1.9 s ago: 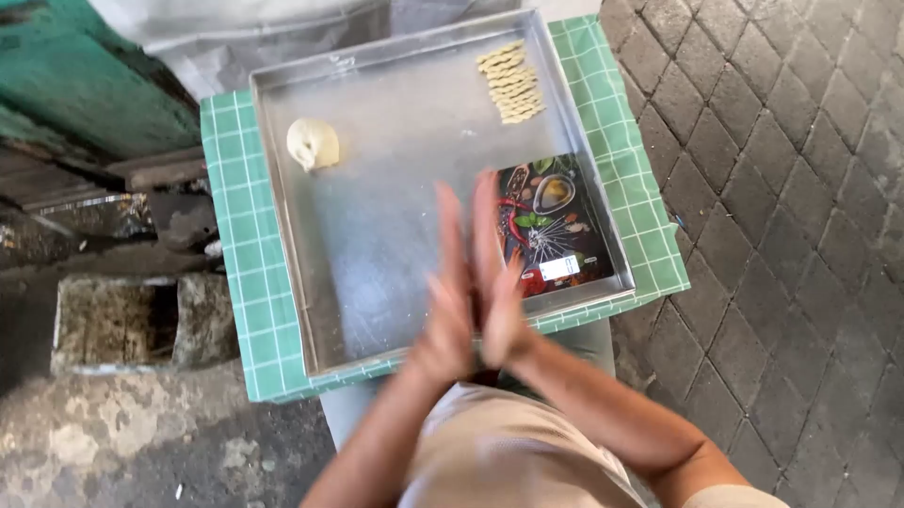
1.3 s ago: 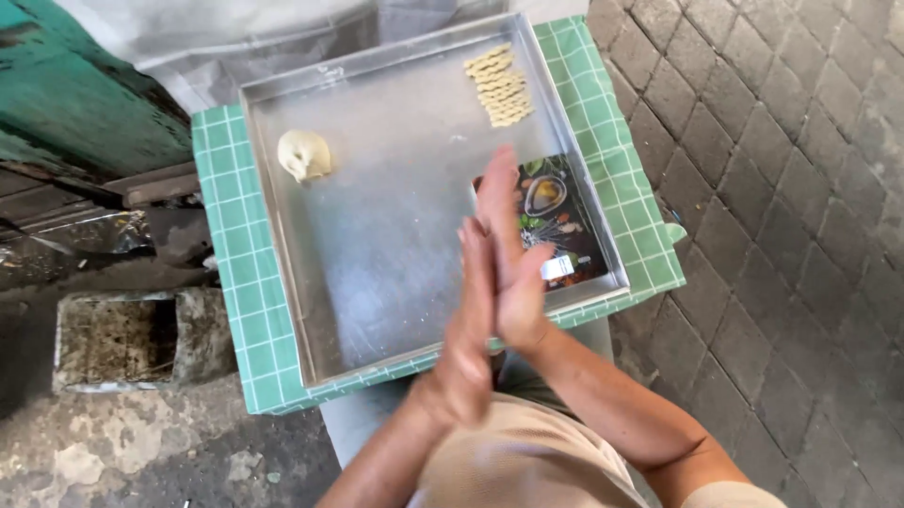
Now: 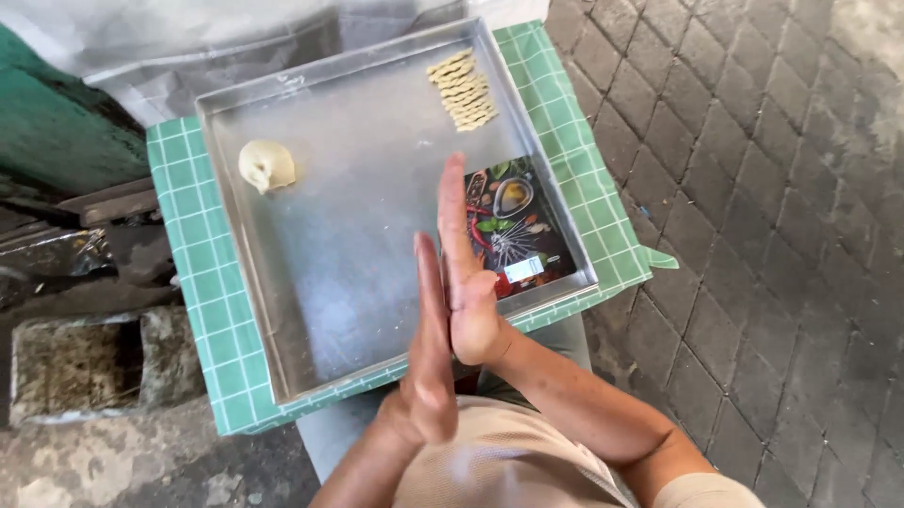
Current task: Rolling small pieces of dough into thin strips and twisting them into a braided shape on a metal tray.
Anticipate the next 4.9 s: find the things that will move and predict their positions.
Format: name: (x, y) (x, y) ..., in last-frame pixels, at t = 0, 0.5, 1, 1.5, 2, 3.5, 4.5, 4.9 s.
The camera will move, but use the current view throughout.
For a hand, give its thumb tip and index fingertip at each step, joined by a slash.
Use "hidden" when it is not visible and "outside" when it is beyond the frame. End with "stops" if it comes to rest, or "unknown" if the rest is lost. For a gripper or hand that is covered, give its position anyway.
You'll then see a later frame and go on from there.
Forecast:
small dough strip: hidden hidden (430, 300) hidden hidden hidden hidden (390, 288)
left hand: (429, 392)/(419, 256) (339, 299)/(352, 194) (341, 262)/(344, 196) (384, 280)/(377, 202) (417, 241)/(368, 209) (450, 315)/(405, 268) (432, 248)/(408, 195) (426, 320)/(390, 272)
right hand: (491, 279)/(454, 173) (484, 255)/(441, 183) (458, 264)/(427, 193) (426, 269)/(439, 216) (444, 275)/(406, 233) (528, 138)/(563, 103) (516, 151)/(549, 117) (517, 150)/(549, 115)

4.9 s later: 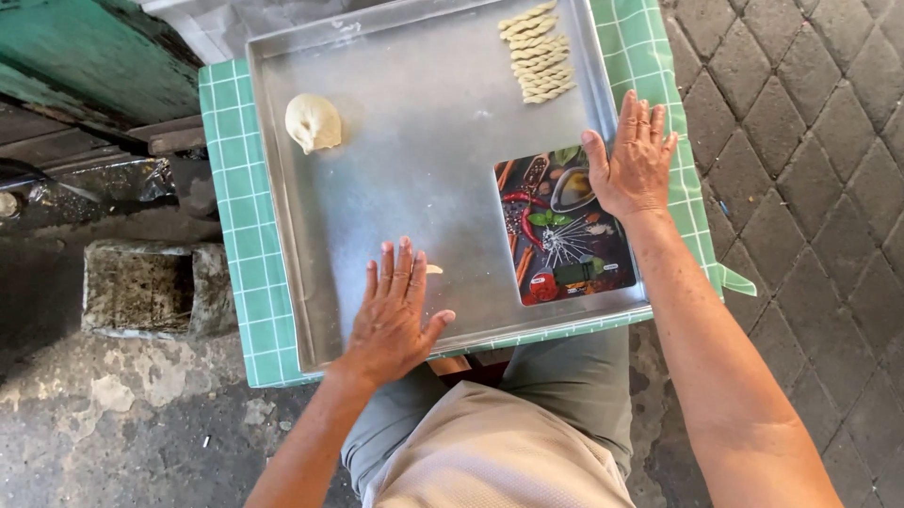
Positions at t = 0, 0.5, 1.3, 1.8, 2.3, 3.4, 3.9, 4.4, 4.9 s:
small dough strip: (422, 268) hidden hidden hidden (427, 165) (418, 267) stops
left hand: (453, 315)/(422, 257) (464, 241)/(440, 186) (448, 227)/(440, 184) (485, 118)/(463, 75) (432, 168)/(428, 165) (420, 281)/(420, 256) (234, 357)/(233, 335) (210, 352)/(217, 336) (214, 340)/(211, 335)
right hand: (585, 134)/(631, 94) (584, 132)/(628, 91) (578, 136)/(626, 94) (578, 139)/(626, 96) (577, 138)/(626, 96) (596, 222)/(642, 166) (699, 268)/(745, 231) (692, 253)/(740, 225) (692, 248)/(737, 224)

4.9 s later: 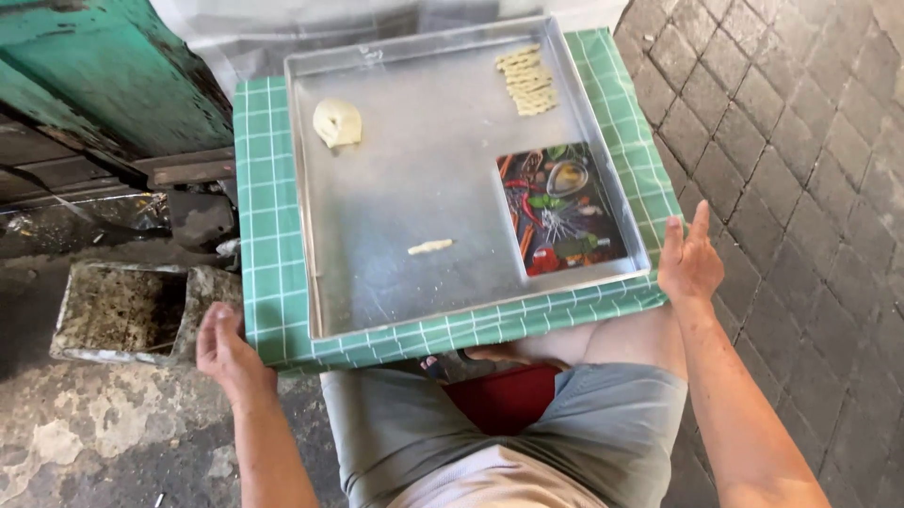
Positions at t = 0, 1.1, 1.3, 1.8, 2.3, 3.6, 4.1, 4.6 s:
left hand: (224, 308)/(219, 306) (233, 310)/(237, 306) (238, 309)/(237, 308) (238, 304)/(234, 302) (230, 307)/(228, 303) (234, 305)/(232, 304) (233, 306)/(227, 309) (230, 305)/(220, 308)
right hand: (672, 221)/(705, 204) (665, 222)/(698, 205) (666, 221)/(697, 205) (668, 221)/(699, 206) (671, 221)/(704, 205) (667, 216)/(701, 200) (668, 208)/(684, 206) (677, 211)/(684, 208)

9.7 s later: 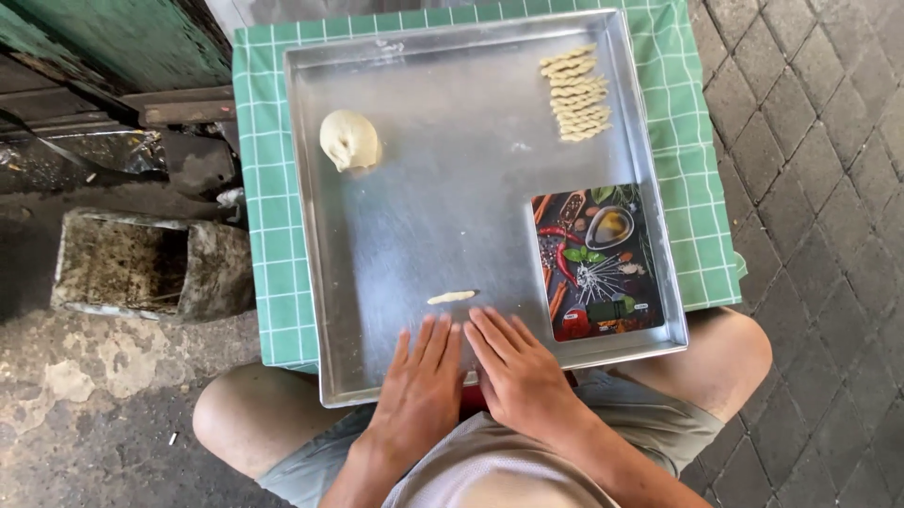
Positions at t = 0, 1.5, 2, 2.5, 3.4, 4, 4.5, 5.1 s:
small dough strip: (452, 296) (458, 290) (455, 268) (448, 244) (442, 240) (463, 278) (458, 261) (453, 247)
left hand: (452, 370)/(455, 328) (441, 311)/(443, 281) (454, 324)/(450, 270) (445, 287)/(425, 233) (429, 245)/(423, 241) (466, 333)/(461, 287) (457, 312)/(453, 263) (456, 292)/(453, 245)
right hand: (483, 367)/(468, 327) (480, 311)/(468, 281) (473, 329)/(457, 272) (475, 281)/(468, 226) (458, 242)/(463, 239) (482, 332)/(469, 285) (475, 305)/(469, 258) (471, 294)/(462, 245)

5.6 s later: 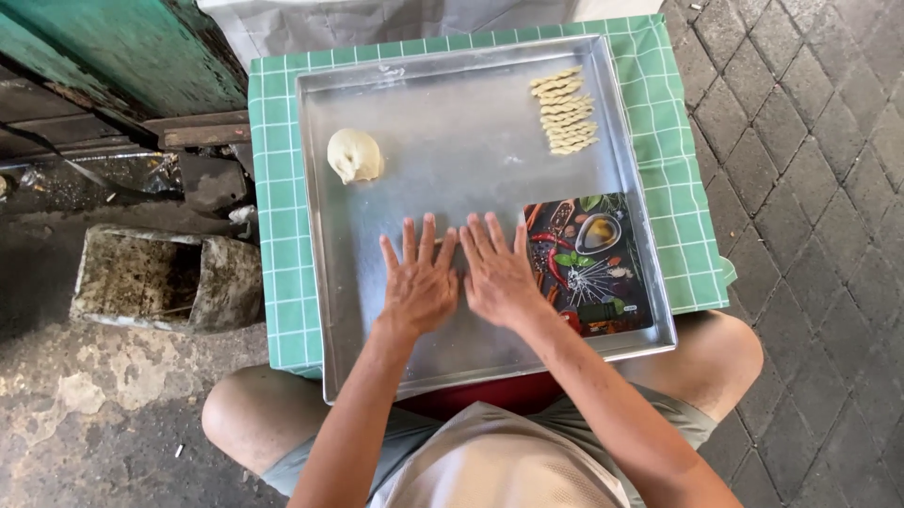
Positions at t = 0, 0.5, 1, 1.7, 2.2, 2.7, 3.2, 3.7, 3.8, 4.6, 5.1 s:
small dough strip: (452, 240) (454, 226) (454, 221) (452, 285) (450, 275) (446, 267) (445, 255) (448, 245) (444, 247) (440, 240) (441, 231)
left hand: (454, 272)/(452, 232) (449, 252)/(446, 217) (439, 232)/(438, 207) (438, 319)/(451, 286) (427, 321)/(450, 278) (425, 300)/(449, 263) (424, 288)/(447, 255) (420, 279)/(441, 243) (422, 283)/(443, 248) (416, 273)/(437, 236) (425, 267)/(448, 231)
right hand: (469, 276)/(464, 230) (474, 261)/(469, 214) (471, 239)/(467, 206) (471, 319)/(461, 287) (464, 313)/(459, 274) (461, 298)/(460, 257) (454, 284)/(462, 243) (455, 272)/(464, 229) (452, 285)/(457, 240) (446, 277)/(447, 231) (459, 266)/(461, 223)

